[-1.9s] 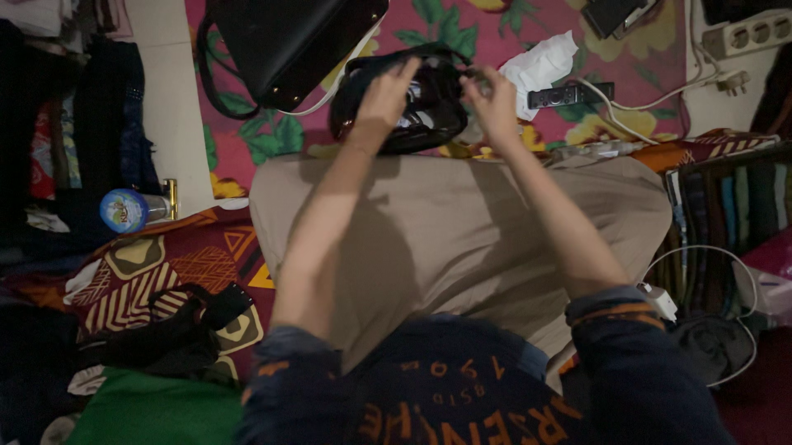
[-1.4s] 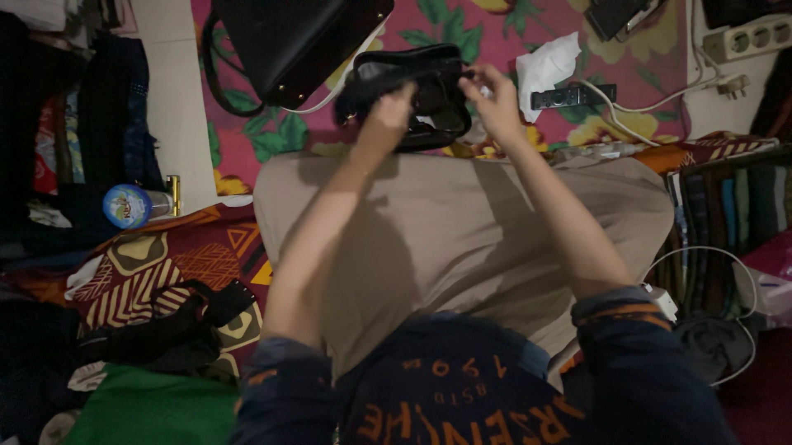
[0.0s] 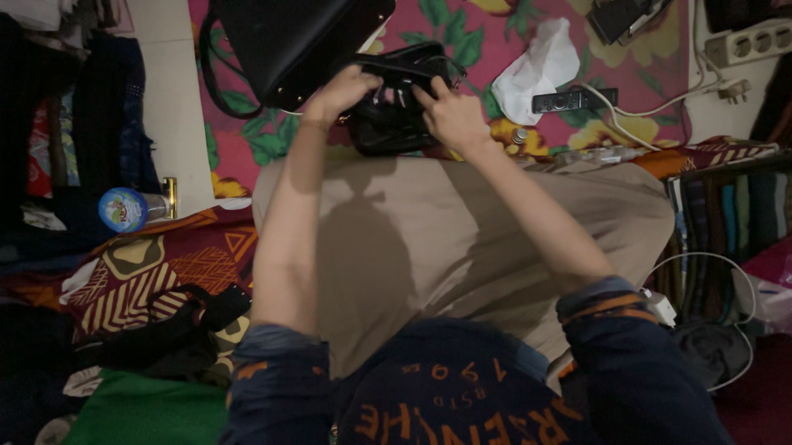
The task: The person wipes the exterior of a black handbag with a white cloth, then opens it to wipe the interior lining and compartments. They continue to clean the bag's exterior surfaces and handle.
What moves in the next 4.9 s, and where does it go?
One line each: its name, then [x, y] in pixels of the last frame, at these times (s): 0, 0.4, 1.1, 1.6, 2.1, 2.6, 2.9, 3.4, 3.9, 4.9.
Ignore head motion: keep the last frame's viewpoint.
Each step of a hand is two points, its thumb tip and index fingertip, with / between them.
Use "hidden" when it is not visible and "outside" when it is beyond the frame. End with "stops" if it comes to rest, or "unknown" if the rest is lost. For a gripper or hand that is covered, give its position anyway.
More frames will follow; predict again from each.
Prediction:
small black drawstring handbag: [398, 103] [399, 99] [402, 86] [413, 83] [419, 84] [417, 87] [414, 88] [419, 81] [409, 94] [407, 94]
left hand: [381, 84]/[387, 80] [379, 96]/[387, 85] [265, 41]/[276, 53] [239, 39]/[253, 44] [398, 97]/[405, 76] [414, 96]/[415, 75] [416, 108]/[414, 89] [413, 106]/[413, 77] [407, 68]/[416, 66] [399, 86]/[413, 66]
right hand: [428, 112]/[413, 83] [428, 111]/[421, 89] [559, 57]/[559, 48] [598, 46]/[602, 40] [491, 43]/[493, 14] [430, 48]/[433, 37] [424, 61]/[426, 64] [461, 48]/[460, 35] [433, 60]/[430, 48] [430, 57]/[431, 69]

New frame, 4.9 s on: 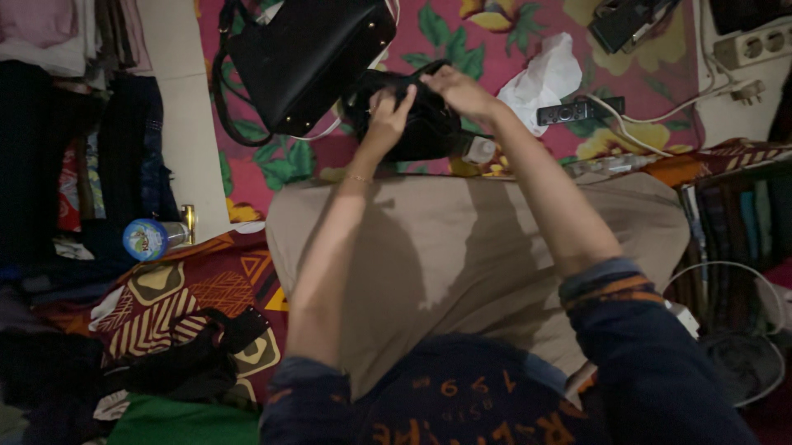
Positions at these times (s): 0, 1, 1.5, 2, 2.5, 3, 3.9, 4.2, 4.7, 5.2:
small black drawstring handbag: [410, 115] [413, 118] [414, 121] [414, 136] [412, 124] [415, 127] [410, 122] [413, 119] stops
left hand: [401, 107]/[414, 88] [381, 115]/[371, 110] [311, 99]/[303, 115] [422, 74]/[427, 68] [416, 124]/[411, 94] [424, 114]/[422, 108] [393, 147]/[406, 131] [399, 136]/[398, 116] [436, 120]/[424, 118] [430, 121]/[420, 125]
right hand: [430, 79]/[431, 89] [446, 120]/[459, 103] [494, 76]/[505, 75] [431, 116]/[423, 95] [437, 104]/[422, 92] [437, 105]/[439, 98] [437, 118]/[438, 115] [445, 133]/[444, 132] [446, 125]/[446, 121] [462, 119]/[476, 121]

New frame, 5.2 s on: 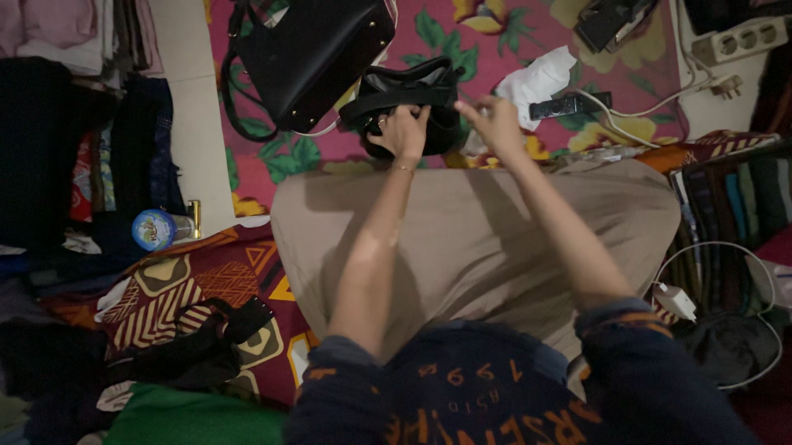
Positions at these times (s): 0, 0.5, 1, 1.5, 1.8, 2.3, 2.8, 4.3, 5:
small black drawstring handbag: [412, 106] [415, 103] [414, 101] [412, 105] [413, 103] [410, 101] [414, 100] [371, 129] [383, 118]
left hand: [428, 110]/[418, 114] [426, 122]/[419, 108] [440, 125]/[425, 105] [450, 125]/[423, 103] [448, 118]/[422, 106] [440, 115]/[422, 104] [431, 117]/[423, 104] [332, 129]/[335, 119] [321, 124]/[328, 118]
right hand: [459, 106]/[473, 109] [439, 110]/[444, 99] [440, 114]/[442, 81] [454, 115]/[436, 92] [451, 124]/[451, 111] [444, 105]/[448, 98] [469, 138]/[448, 109] [362, 76]/[401, 32] [371, 165]/[362, 113]

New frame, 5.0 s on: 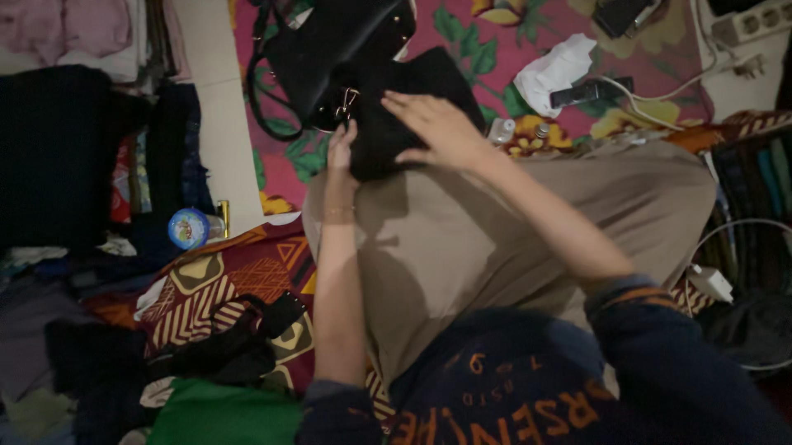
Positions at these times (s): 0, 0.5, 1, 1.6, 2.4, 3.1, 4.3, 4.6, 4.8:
small black drawstring handbag: [415, 114] [407, 93] [404, 93] [424, 94] [420, 94] [427, 92] [436, 83] stops
white cloth: [553, 72] [553, 72] [553, 72] [553, 72] [553, 72] [553, 72] [570, 57] [577, 82] [570, 76]
small clear bottle with white cap: [500, 131] [500, 131] [501, 130] [496, 85] [477, 54] [459, 58] [508, 99] stops
left hand: [351, 123]/[357, 118] [365, 131]/[379, 124] [351, 117]/[352, 131] [402, 117]/[376, 100] [410, 124]/[379, 105] [406, 121]/[381, 99] [410, 117]/[387, 90] stops
right hand: [407, 159]/[398, 107] [528, 117]/[543, 79] [484, 141]/[509, 111] [492, 98]/[491, 69] [442, 89]/[422, 73] [449, 81]/[462, 37] [549, 81]/[556, 80] [622, 52]/[601, 58] [629, 38]/[612, 36]

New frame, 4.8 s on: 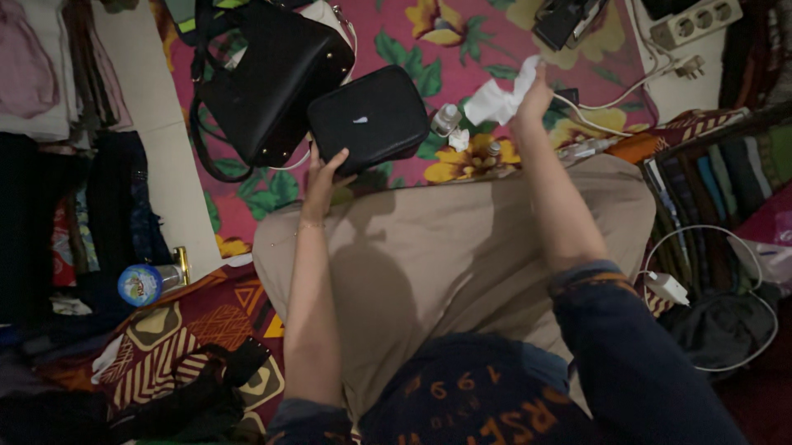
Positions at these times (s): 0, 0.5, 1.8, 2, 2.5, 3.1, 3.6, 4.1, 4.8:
small black drawstring handbag: [369, 119] [355, 130] [363, 128] [367, 122] [373, 126] stops
white cloth: [500, 96] [381, 101] [357, 91] [325, 136] [330, 114] [338, 106] [372, 100] [387, 103] [367, 93]
left hand: [343, 154]/[320, 129] [365, 172]/[300, 126] [365, 179]/[308, 131] [363, 178]/[312, 133] stops
right hand: [546, 58]/[533, 57] [389, 132]/[409, 92] [352, 116]/[354, 93] [339, 169]/[333, 150] [333, 139]/[328, 114] [343, 133]/[337, 110] [370, 123]/[366, 101] [388, 128]/[385, 105] [367, 117]/[363, 98]

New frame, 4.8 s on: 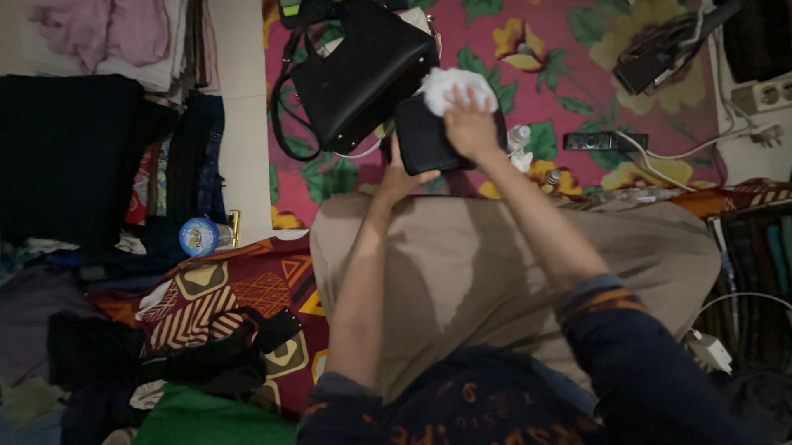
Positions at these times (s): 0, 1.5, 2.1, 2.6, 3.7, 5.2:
small black drawstring handbag: [447, 129] [437, 129] [451, 121] [456, 112] stops
white cloth: [457, 90] [477, 98] [473, 83] [436, 99] [450, 105] [412, 75]
left hand: [435, 175]/[392, 126] [429, 151]/[418, 114] [452, 168]/[468, 140] [429, 157]/[399, 121] [429, 156]/[411, 116] [426, 156]/[404, 119]
right hand: [447, 114]/[446, 95] [504, 108]/[478, 99] [477, 99]/[472, 87] [431, 140]/[430, 114] [453, 141]/[451, 119] [409, 105]/[407, 80]

